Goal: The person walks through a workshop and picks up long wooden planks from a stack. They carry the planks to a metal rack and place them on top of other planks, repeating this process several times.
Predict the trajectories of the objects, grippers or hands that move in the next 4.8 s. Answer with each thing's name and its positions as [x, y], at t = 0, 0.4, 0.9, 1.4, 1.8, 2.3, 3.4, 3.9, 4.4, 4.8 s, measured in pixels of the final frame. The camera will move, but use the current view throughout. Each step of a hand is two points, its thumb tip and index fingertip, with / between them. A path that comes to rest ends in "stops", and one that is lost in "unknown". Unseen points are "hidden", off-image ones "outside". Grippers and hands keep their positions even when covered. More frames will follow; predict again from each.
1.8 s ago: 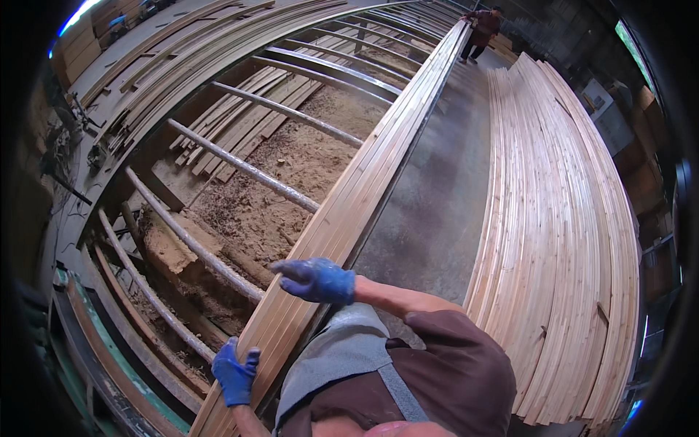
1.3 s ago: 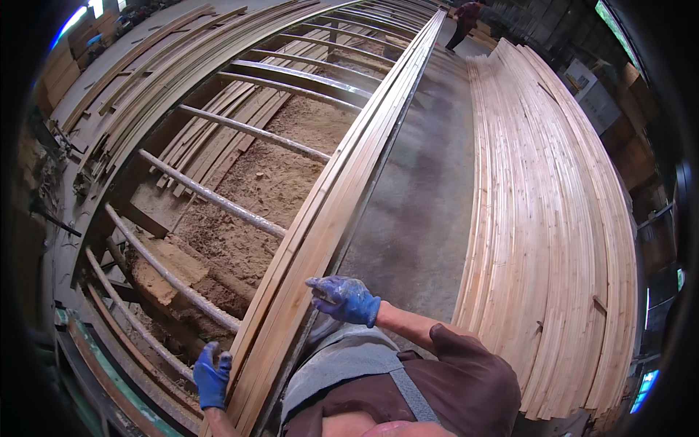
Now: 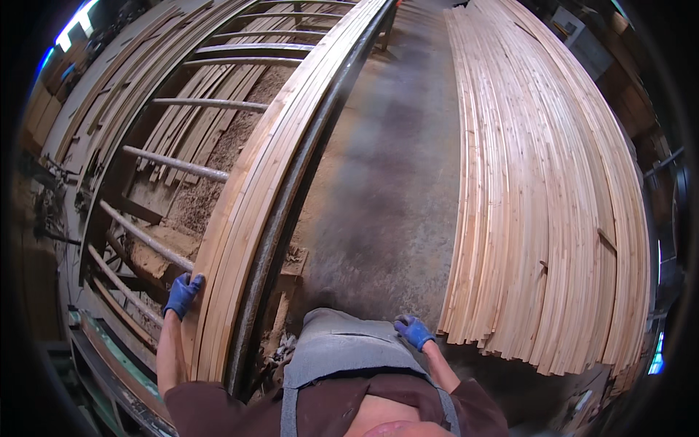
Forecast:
left hand: [202, 277]/[197, 288] [195, 289]/[191, 281] [314, 265]/[307, 260] [543, 317]/[535, 315] [609, 378]/[599, 380] [608, 372]/[603, 376] [612, 391]/[610, 390] [616, 389]/[614, 386] [624, 365]/[620, 367] [625, 363]/[622, 364]
right hand: [397, 325]/[398, 322] [388, 332]/[389, 329] [470, 368]/[467, 365] [552, 397]/[551, 394] [619, 383]/[620, 382] [629, 348]/[629, 347] [632, 352]/[636, 347] [630, 353]/[632, 347] [629, 344]/[630, 344] [652, 340]/[649, 339]

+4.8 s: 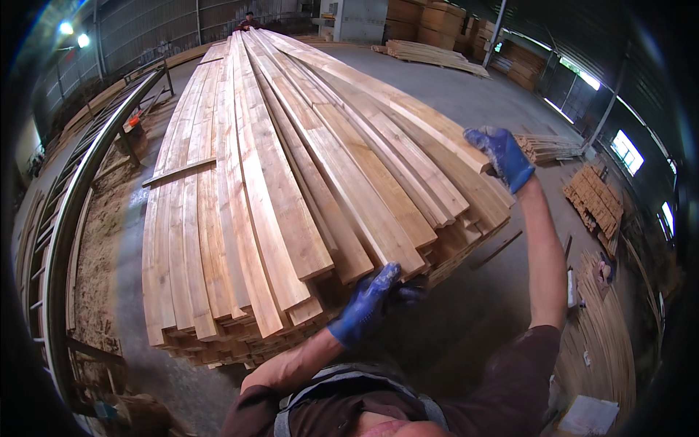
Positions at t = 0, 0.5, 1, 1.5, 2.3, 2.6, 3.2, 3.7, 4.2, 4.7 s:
bundle of long wooden planks: [328, 126] [324, 129] [320, 131] [311, 128] [378, 84] [354, 138] [344, 139] [355, 78] [373, 45] [322, 70]
left hand: [392, 266]/[412, 270] [388, 262]/[410, 258] [386, 248]/[394, 238] [377, 254]/[359, 229] [361, 255]/[387, 243] [410, 296]/[396, 279] [425, 243]/[433, 245] [484, 161]/[480, 170] [336, 276]/[305, 221] [313, 246]/[289, 206]
right hand: [470, 132]/[468, 143] [426, 209]/[431, 213] [434, 192]/[422, 191] [403, 192]/[388, 189] [500, 113]/[450, 129] [453, 214]/[439, 218] [448, 213]/[438, 222] [507, 125]/[471, 132] [498, 74]/[455, 76] [472, 104]/[429, 112]

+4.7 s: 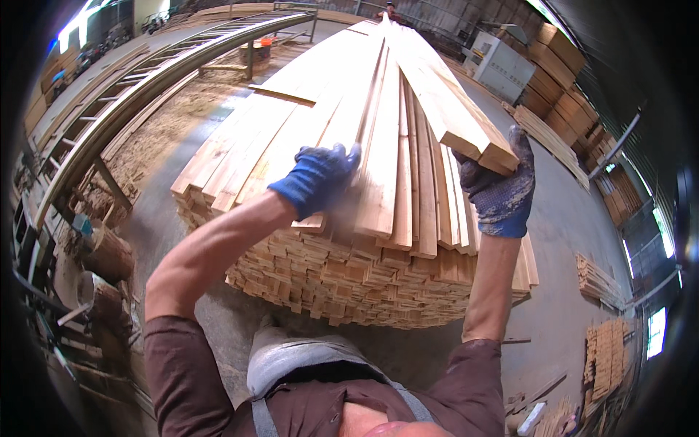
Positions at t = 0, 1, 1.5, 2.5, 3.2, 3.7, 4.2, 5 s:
bundle of long wooden planks: [437, 82] [301, 71] [299, 104] [294, 71] [285, 67] [272, 67] [168, 61] [164, 107]
left hand: [347, 189]/[348, 148] [297, 161]/[281, 108] [241, 147]/[254, 152] [278, 100]/[295, 114] [283, 102]/[300, 115] [266, 96]/[287, 109] [157, 79]/[179, 86] [110, 164]/[116, 174]
right hand: [523, 133]/[488, 129] [352, 115]/[352, 121] [292, 171]/[321, 186] [308, 110]/[322, 122] [311, 117]/[318, 121] [287, 109]/[297, 110] [156, 87]/[179, 87] [158, 139]/[151, 150]

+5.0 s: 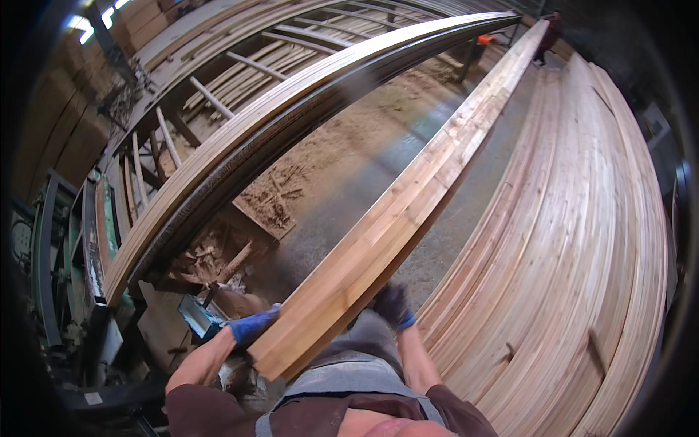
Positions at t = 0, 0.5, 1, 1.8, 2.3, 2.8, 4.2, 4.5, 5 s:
bundle of long wooden planks: [421, 191] [381, 140] [280, 71] [267, 68] [275, 66] [271, 71] [279, 59] [216, 110] [194, 128]
left hand: [282, 306]/[294, 316] [258, 224]/[258, 239] [137, 149]/[128, 160] [168, 153]/[164, 141] [178, 162]/[171, 139] [183, 146]/[178, 132] [200, 167]/[196, 170] [207, 158]/[200, 159] [208, 146]/[202, 150]
right hand: [403, 281]/[374, 274] [368, 187]/[354, 186] [194, 147]/[193, 140] [163, 163]/[163, 171] [231, 124]/[223, 113] [225, 121]/[223, 116] [232, 103]/[227, 99] [235, 88]/[235, 87] [242, 97]/[241, 93]

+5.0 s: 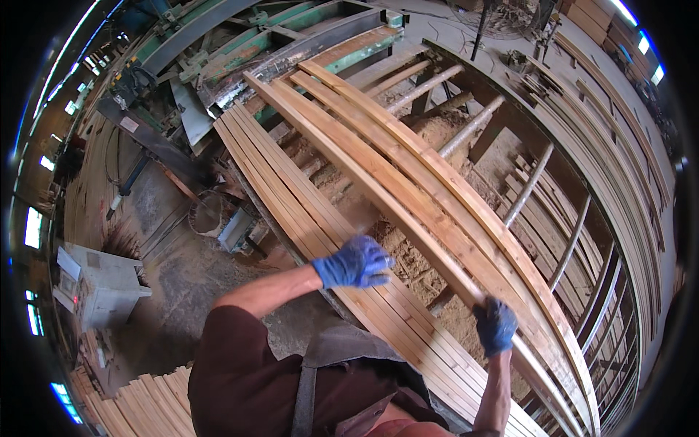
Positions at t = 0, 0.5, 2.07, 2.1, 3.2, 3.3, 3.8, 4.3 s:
bundle of long wooden planks: [442, 219] [437, 208] [432, 210] [432, 209] [465, 239] [488, 254] [518, 309] [432, 228]
long thin wooden plank: [464, 191] [464, 191] [464, 191] [464, 191] [497, 207] [517, 222] [529, 284] [529, 284]
left hand: [387, 279]/[388, 261] [411, 272]/[420, 231] [408, 250]/[417, 233] [409, 248]/[416, 233] [391, 268]/[404, 250] [390, 267]/[405, 248] [400, 266]/[413, 250] [419, 265]/[410, 257]
right hand: [477, 308]/[486, 303] [477, 326]/[486, 317] [424, 313]/[429, 302] [418, 309]/[425, 298] [500, 255]/[522, 236] [507, 243]/[528, 228] [469, 294]/[478, 293] [474, 281]/[483, 281]

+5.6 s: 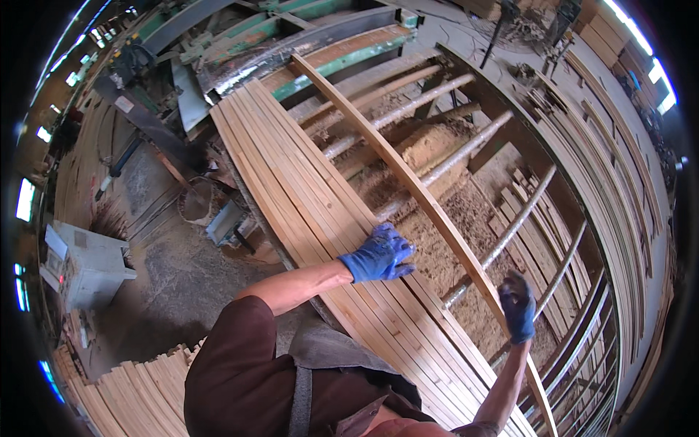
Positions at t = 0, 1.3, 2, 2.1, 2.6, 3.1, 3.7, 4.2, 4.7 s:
bundle of long wooden planks: [404, 273] [510, 402] [505, 407] stops
long thin wooden plank: [437, 216] [506, 387] [505, 386] [505, 385] [533, 365] [518, 339] [523, 336] [523, 337] [496, 372]
long thin wooden plank: hidden [506, 398] [506, 398] [506, 398] [506, 398] [491, 389] [504, 381] [503, 399] [503, 399]
left hand: [413, 269]/[412, 248] [416, 255]/[416, 242] [419, 251]/[415, 241] [419, 253]/[414, 242] [442, 220]/[446, 207] [444, 220]/[445, 205] [446, 215]/[444, 203] [447, 216]/[442, 205] [412, 259]/[407, 246]
right hand: [505, 286]/[506, 281] [453, 316]/[453, 327] [462, 311]/[460, 320] [460, 310]/[458, 319] [493, 286]/[499, 298] [438, 312]/[441, 312] [440, 311]/[450, 308] [463, 344]/[461, 344] [457, 431]/[469, 435]

